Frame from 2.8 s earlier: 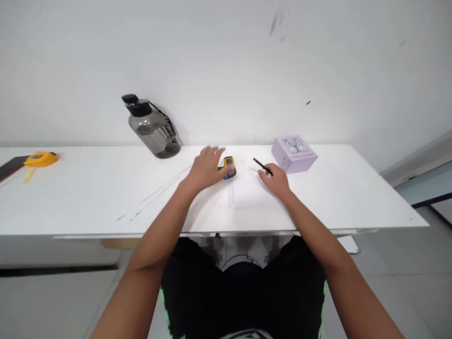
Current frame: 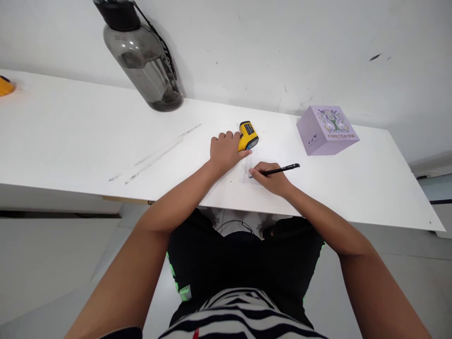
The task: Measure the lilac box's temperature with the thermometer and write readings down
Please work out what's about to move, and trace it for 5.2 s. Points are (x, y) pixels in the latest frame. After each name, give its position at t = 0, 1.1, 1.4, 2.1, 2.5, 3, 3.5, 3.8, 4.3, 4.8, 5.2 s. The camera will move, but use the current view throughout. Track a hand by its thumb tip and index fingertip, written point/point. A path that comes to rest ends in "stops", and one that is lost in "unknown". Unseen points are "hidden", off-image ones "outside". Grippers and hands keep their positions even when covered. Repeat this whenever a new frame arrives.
yellow infrared thermometer: (246, 137) (247, 137) (246, 137) (247, 137) (246, 137) (245, 138) (244, 139) (242, 134) (238, 119) (252, 131) (257, 142)
black pen: (275, 170) (275, 171) (275, 171) (279, 167) (282, 166) (274, 172) (265, 170) stops
lilac box: (327, 130) (327, 130) (327, 130) (327, 130) (327, 130) (327, 130) (327, 130) (327, 130) (327, 129) (337, 122) (295, 119)
left hand: (250, 151)/(238, 137) (249, 152)/(238, 138) (249, 152)/(239, 138) (249, 152)/(238, 138) (249, 152)/(238, 139) (247, 152)/(238, 138) (245, 153)/(237, 139) (245, 148)/(236, 137) (226, 112)/(240, 122) (252, 149)/(250, 137) (244, 152)/(252, 138)
right hand: (249, 170)/(257, 178) (248, 168)/(257, 178) (247, 169)/(256, 178) (250, 166)/(260, 177) (254, 161)/(254, 171) (266, 157)/(263, 148) (298, 140)/(309, 121) (313, 137)/(371, 126) (304, 145)/(353, 136) (349, 128)/(350, 130) (326, 129)/(292, 127)

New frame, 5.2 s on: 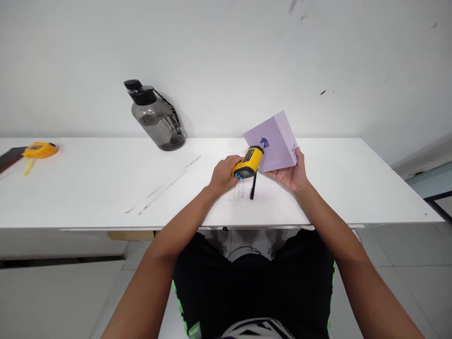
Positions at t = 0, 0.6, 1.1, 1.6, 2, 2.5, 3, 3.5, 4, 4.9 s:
right hand: (297, 145)/(273, 147) (292, 148)/(269, 151) (290, 148)/(268, 152) stops

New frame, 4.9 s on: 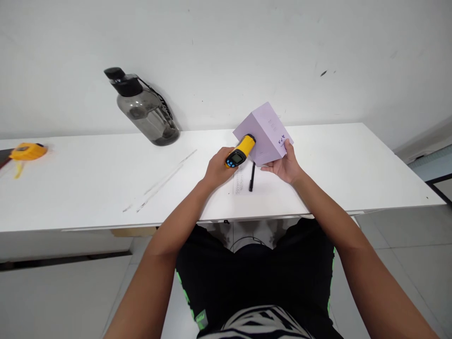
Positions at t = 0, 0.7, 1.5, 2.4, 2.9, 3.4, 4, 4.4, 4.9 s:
yellow infrared thermometer: (241, 151) (239, 150) (239, 154) (240, 163) (242, 165) (243, 165) (243, 165) (245, 162) (246, 161)
black pen: (252, 177) (252, 177) (252, 177) (252, 177) (252, 175) (251, 167) (253, 179) stops
lilac box: (264, 134) (265, 133) (293, 135) stops
left hand: (233, 165)/(237, 153) (231, 162)/(232, 153) (230, 165)/(234, 155) (234, 170)/(235, 163) (240, 172)/(238, 164) (238, 172)/(239, 164) (245, 175)/(237, 167) (243, 171)/(237, 162) (241, 171)/(238, 160)
right hand: (285, 137)/(264, 143) (285, 139)/(269, 142) (284, 146)/(312, 129) (261, 166)/(251, 162) (264, 164)/(257, 166) (261, 167)/(258, 167) (254, 171)/(251, 179) (238, 179)/(245, 186) (237, 180)/(245, 187)

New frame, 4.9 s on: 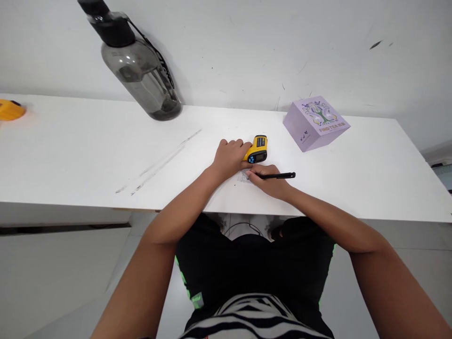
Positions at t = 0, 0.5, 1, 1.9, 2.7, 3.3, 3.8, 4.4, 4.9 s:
yellow infrared thermometer: (257, 150) (257, 150) (257, 151) (257, 151) (257, 150) (249, 143) (245, 130) (243, 128) (258, 143)
black pen: (273, 176) (273, 175) (274, 177) (276, 175) (274, 178) (285, 181) (248, 169) stops
lilac box: (316, 122) (316, 122) (316, 122) (316, 122) (316, 122) (316, 122) (316, 122) (314, 121) (303, 117)
left hand: (250, 161)/(248, 148) (251, 161)/(249, 147) (250, 162)/(248, 149) (250, 161)/(248, 148) (250, 163)/(248, 148) (252, 156)/(240, 143) (252, 145)/(239, 130) (237, 144)/(238, 126) (249, 151)/(249, 129)
right hand: (247, 172)/(255, 181) (247, 173)/(255, 181) (248, 173)/(256, 181) (249, 172)/(256, 180) (248, 173)/(258, 181) (261, 162)/(265, 164) (288, 142)/(290, 130) (323, 125)/(338, 114) (341, 124)/(311, 120)

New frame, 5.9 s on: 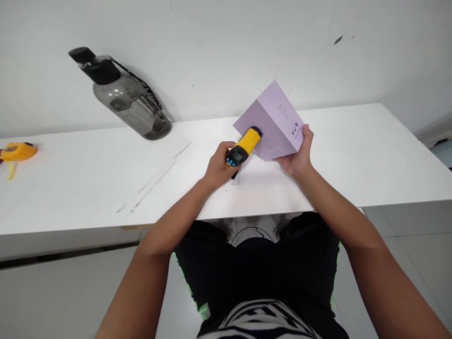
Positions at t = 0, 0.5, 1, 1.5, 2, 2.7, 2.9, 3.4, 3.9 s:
yellow infrared thermometer: (244, 147) (244, 148) (244, 147) (244, 147) (245, 147) (245, 146) (244, 145) (231, 141) (232, 146)
lilac box: (271, 121) (270, 124) (269, 124) (268, 124) (267, 124) (268, 123) (271, 121) (293, 127) (285, 123)
left hand: (237, 163)/(235, 148) (237, 163)/(236, 148) (238, 162)/(235, 148) (238, 162)/(236, 148) (238, 161)/(236, 149) (239, 160)/(236, 147) (236, 159)/(234, 147) (224, 155)/(226, 142) (223, 158)/(228, 148)
right hand: (309, 120)/(283, 122) (307, 122)/(281, 123) (307, 121)/(281, 123) (306, 121)/(280, 123) (306, 123)/(276, 121) (292, 131)/(271, 122) (308, 124)/(278, 118) (289, 133)/(302, 121) (280, 138)/(301, 111)

